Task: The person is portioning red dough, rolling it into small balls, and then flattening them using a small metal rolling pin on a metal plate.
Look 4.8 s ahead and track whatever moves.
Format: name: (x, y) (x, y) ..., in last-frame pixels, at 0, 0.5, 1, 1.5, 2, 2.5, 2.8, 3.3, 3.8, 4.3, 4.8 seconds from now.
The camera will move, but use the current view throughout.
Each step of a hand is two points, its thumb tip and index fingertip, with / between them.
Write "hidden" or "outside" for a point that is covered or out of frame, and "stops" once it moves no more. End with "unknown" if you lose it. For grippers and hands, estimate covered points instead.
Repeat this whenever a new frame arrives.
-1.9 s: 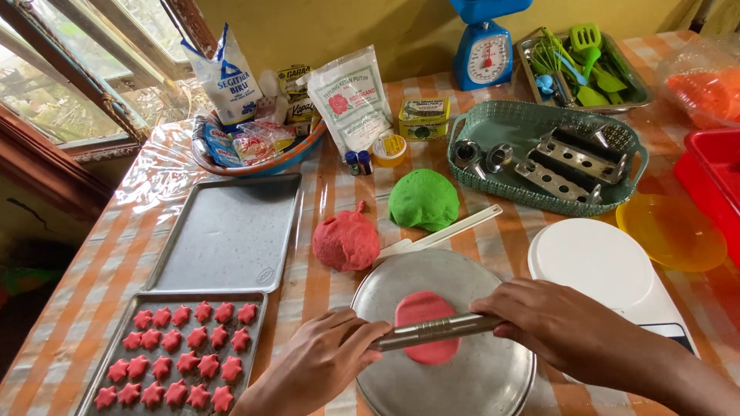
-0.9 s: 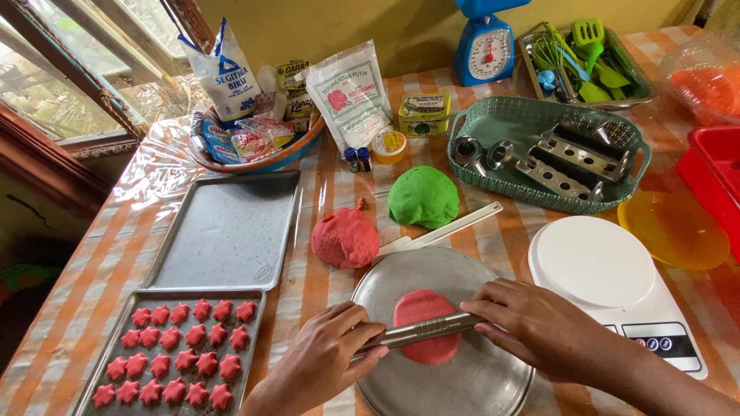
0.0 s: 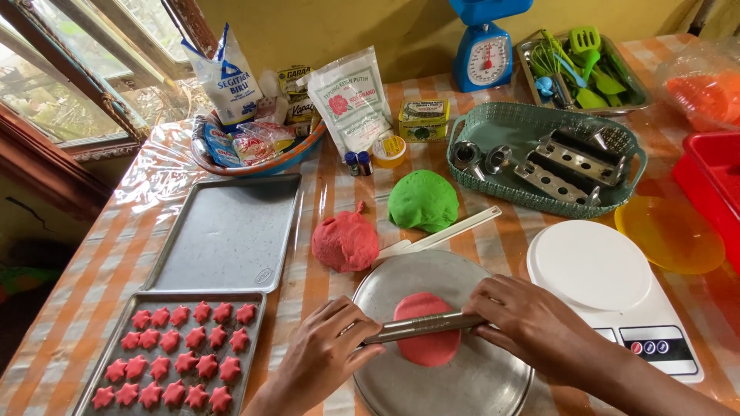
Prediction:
small metal rolling pin: (423, 326) (417, 317) (419, 305) (417, 294) (429, 345) (428, 340) (425, 335) (423, 327) (421, 319) (422, 311) (420, 304)
left hand: (388, 351)/(379, 330) (381, 339)/(378, 313) (377, 326)/(377, 303) (368, 314)/(375, 289) (387, 367)/(384, 347) (385, 362)/(382, 336) (387, 356)/(382, 338) (386, 349)/(383, 325) (380, 338)/(378, 329) (378, 333)/(377, 318) (380, 330)/(374, 305)
right hand: (471, 337)/(462, 320) (475, 324)/(454, 293) (483, 309)/(453, 279) (489, 297)/(454, 272) (490, 347)/(466, 331) (485, 341)/(461, 311) (478, 337)/(465, 319) (467, 333)/(459, 318) (468, 325)/(458, 308) (469, 317)/(465, 307) (472, 314)/(462, 290)

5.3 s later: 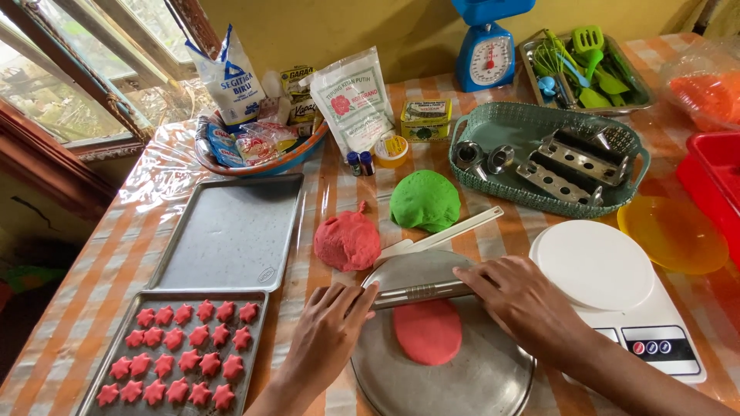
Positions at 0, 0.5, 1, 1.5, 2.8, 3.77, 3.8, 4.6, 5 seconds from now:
small metal rolling pin: (421, 294) (433, 331) (429, 325) (426, 318) (421, 296) (419, 286) (419, 290) (429, 327) (431, 341)
left hand: (371, 313)/(378, 284) (382, 352)/(381, 331) (382, 347)/(380, 323) (382, 334)/(379, 319) (376, 317)/(376, 286) (366, 308)/(366, 275) (368, 314)/(369, 283) (382, 339)/(385, 324) (392, 365)/(386, 345)
right hand: (488, 296)/(456, 272) (502, 336)/(476, 319) (483, 333)/(469, 302) (474, 324)/(464, 304) (482, 306)/(458, 273) (528, 290)/(460, 260) (519, 293)/(461, 267) (513, 331)/(463, 307) (484, 347)/(475, 335)

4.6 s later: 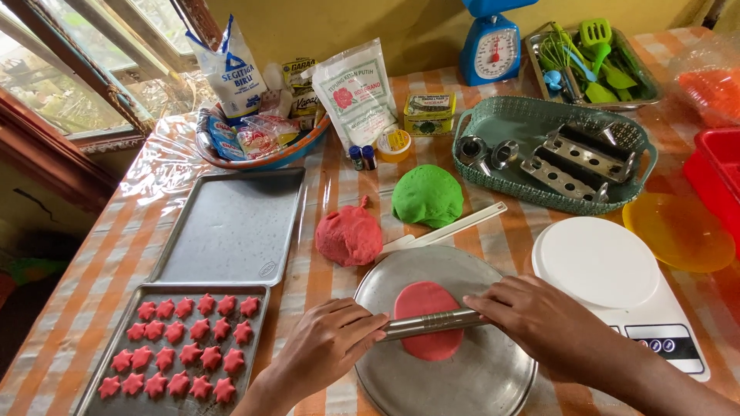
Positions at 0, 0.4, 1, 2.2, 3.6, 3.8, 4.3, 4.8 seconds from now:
small metal rolling pin: (431, 324) (433, 337) (433, 349) (427, 335) (424, 308) (425, 307) (425, 296) (424, 291)
left hand: (384, 335)/(387, 320) (394, 361)/(388, 341) (403, 378)/(390, 355) (401, 353)/(383, 339) (395, 329)/(385, 301) (387, 325)/(383, 306) (381, 313)/(380, 299) (372, 308)/(382, 288)
right hand: (516, 328)/(466, 303) (487, 343)/(477, 332) (487, 357)/(480, 346) (476, 338)/(467, 326) (474, 326)/(458, 290) (470, 312)/(461, 299) (479, 297)/(462, 283) (492, 294)/(466, 275)

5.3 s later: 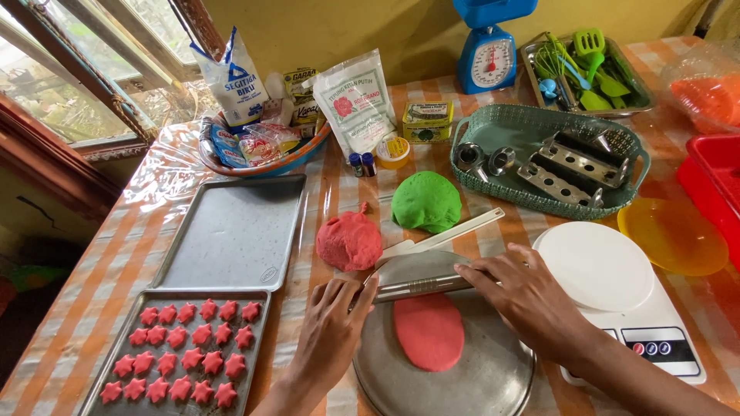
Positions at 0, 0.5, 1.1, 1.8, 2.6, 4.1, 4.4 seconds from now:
small metal rolling pin: (421, 287) (432, 336) (424, 321) (423, 310) (420, 298) (432, 334) (431, 335)
left hand: (362, 305)/(376, 276) (386, 357)/(379, 340) (386, 341)/(381, 322) (386, 330)/(383, 314) (379, 311)/(379, 300) (378, 354)/(378, 336) (386, 358)/(377, 341)
right hand: (505, 290)/(458, 265) (495, 338)/(471, 321) (474, 328)/(455, 299) (467, 314)/(459, 299) (481, 298)/(460, 283) (498, 332)/(469, 317) (494, 343)/(467, 317)

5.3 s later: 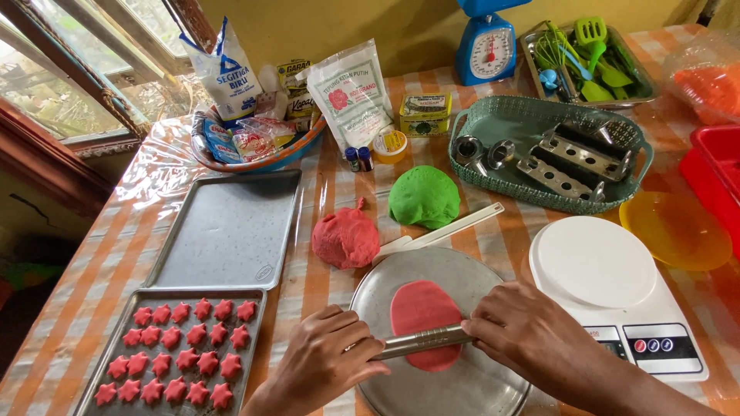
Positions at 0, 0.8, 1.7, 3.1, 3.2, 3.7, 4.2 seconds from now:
small metal rolling pin: (423, 341) (425, 339) (419, 326) (416, 300) (416, 295) (417, 290) (421, 288)
left hand: (392, 367)/(376, 352) (395, 355)/(380, 348) (394, 353)/(389, 324) (379, 316)/(377, 300) (378, 312)/(377, 295) stops
right hand: (472, 343)/(463, 332) (470, 345)/(466, 332) (466, 331)/(447, 302) (476, 298)/(452, 282) (474, 297)/(450, 276) (486, 290)/(459, 272) (479, 295)/(455, 269)

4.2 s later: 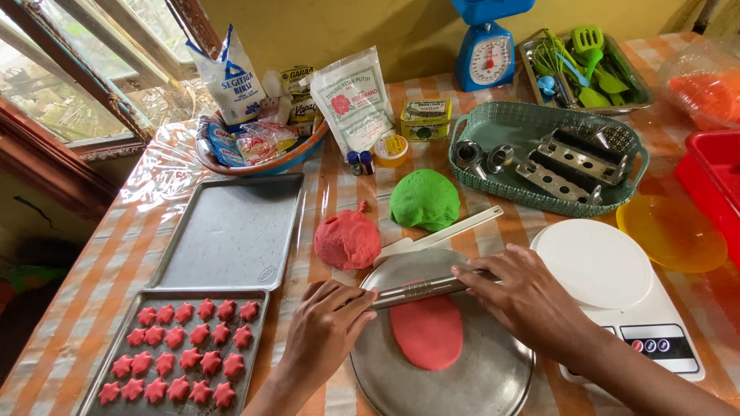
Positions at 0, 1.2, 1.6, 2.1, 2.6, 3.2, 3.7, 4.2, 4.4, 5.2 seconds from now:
small metal rolling pin: (421, 289) (421, 317) (423, 324) (425, 331) (422, 328) (422, 338) (426, 346) (427, 352) (427, 358) (430, 374)
left hand: (375, 312)/(376, 290) (384, 332)/(388, 320) (382, 339)/(389, 324) (385, 341)/(387, 332) (389, 346)/(393, 319) (396, 364)/(386, 336) (401, 367)/(387, 351) (405, 369)/(385, 358) (408, 382)/(390, 356) (411, 396)/(391, 371)
right hand: (477, 296)/(455, 270) (464, 321)/(455, 308) (477, 324)/(457, 311) (481, 334)/(457, 317) (477, 329)/(452, 316) (470, 350)/(461, 327) (474, 357)/(470, 343) (468, 361)/(464, 345) (473, 369)/(474, 352) (475, 385)/(476, 368)

